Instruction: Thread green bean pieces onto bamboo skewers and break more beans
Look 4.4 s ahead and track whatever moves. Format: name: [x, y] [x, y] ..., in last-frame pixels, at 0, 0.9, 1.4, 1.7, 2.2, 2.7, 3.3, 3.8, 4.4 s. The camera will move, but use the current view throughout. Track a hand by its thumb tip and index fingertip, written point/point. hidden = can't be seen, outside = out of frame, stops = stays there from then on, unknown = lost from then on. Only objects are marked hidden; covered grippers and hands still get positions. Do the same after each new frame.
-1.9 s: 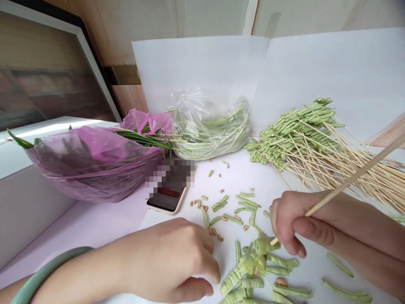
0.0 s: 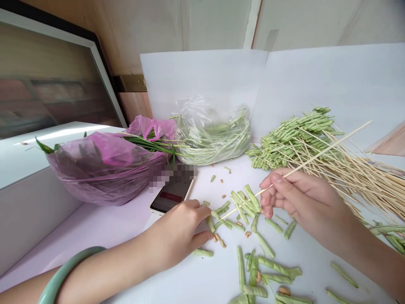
bamboo skewer with several bean pieces: [285, 177] [279, 173] [275, 178] [275, 181] [273, 185] [270, 186] [265, 189] [266, 191] [255, 171]
short green bean piece: [210, 222] [209, 205] [210, 205] [209, 204] [209, 205] [203, 197] [199, 193] [199, 195] [184, 180]
slender green bean piece: [221, 220] [222, 198] [217, 203] [214, 202] [213, 203] [208, 195] [204, 194] [205, 197] [190, 180]
left hand: [211, 233]/[208, 231] [214, 201]/[209, 209] [222, 202]/[213, 210] [220, 202]/[210, 206] [219, 205]/[211, 206] [212, 195]/[211, 202] [214, 197]/[216, 198] [217, 200]/[216, 201] [199, 179]/[198, 182]
right hand: [273, 175]/[266, 192] [283, 161]/[281, 172] [278, 168]/[275, 178] [276, 173]/[271, 182] [272, 177]/[269, 186] [268, 178]/[262, 185] [266, 182]/[258, 187] [267, 183]/[257, 188] [301, 161]/[298, 162]

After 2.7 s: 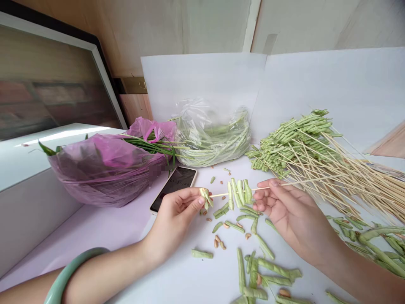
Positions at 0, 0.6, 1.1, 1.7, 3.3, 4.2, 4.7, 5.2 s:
bamboo skewer with several bean pieces: [269, 187] [264, 191] [266, 193] [255, 172] [254, 193] [249, 195] stops
short green bean piece: [203, 198] [199, 195] [200, 197] [185, 182] [186, 182] [191, 188] stops
slender green bean piece: [208, 197] [204, 196] [205, 199] [190, 182] [192, 183] [198, 188] stops
left hand: [212, 197]/[211, 204] [214, 199]/[216, 200] [217, 201]/[216, 203] [199, 181]/[198, 184] [199, 182]/[201, 185] [204, 188]/[203, 206] [203, 185]/[207, 192] [211, 195]/[212, 195]
right hand: [267, 180]/[262, 187] [266, 183]/[258, 188] [266, 185]/[256, 190] [300, 163]/[297, 164] [280, 199]/[272, 200] [278, 197]/[269, 203] [276, 194]/[269, 199] [271, 195]/[265, 202]

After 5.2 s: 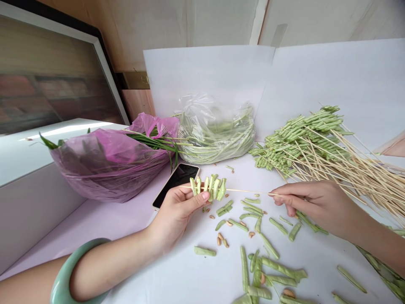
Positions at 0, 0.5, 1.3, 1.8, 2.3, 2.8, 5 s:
bamboo skewer with several bean pieces: [253, 193] [254, 193] [397, 92] [342, 143] hidden hidden hidden
left hand: [215, 192]/[216, 193] [213, 191]/[216, 192] [213, 188]/[206, 180] [214, 187]/[206, 180] [219, 195]/[206, 184] [219, 191]/[203, 180] unknown
right hand: [277, 194]/[269, 201] [274, 195]/[270, 204] outside/[396, 127] [369, 150]/[382, 155] outside outside unknown

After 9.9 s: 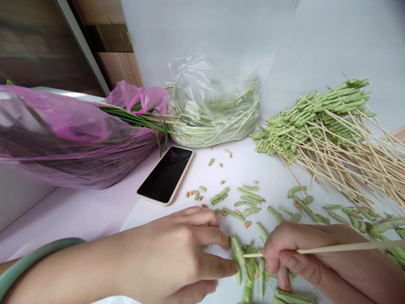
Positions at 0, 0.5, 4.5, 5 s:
bamboo skewer: hidden [312, 277] hidden [348, 194]
pale green bean piece: [239, 256] [237, 259] hidden [283, 232]
left hand: [218, 292]/[237, 274] [216, 290]/[236, 275] [217, 281]/[233, 282] [216, 283]/[240, 280]

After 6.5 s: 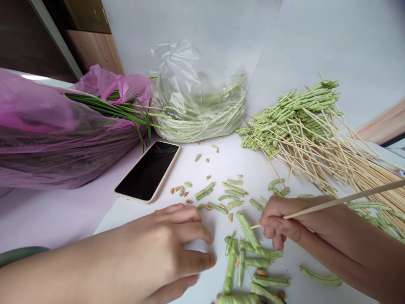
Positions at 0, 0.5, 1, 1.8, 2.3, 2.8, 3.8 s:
bamboo skewer: [310, 210] [313, 208] [317, 205] [313, 160] [297, 135] [297, 128] [290, 192]
pale green bean piece: [247, 230] [247, 230] [246, 230] [244, 186] [235, 186] [235, 186] [204, 213]
left hand: [196, 279]/[217, 274] [198, 277]/[214, 272] [198, 277]/[218, 272] [198, 275]/[222, 274] [197, 278]/[213, 273] [194, 275]/[212, 271] [209, 216]/[207, 219]

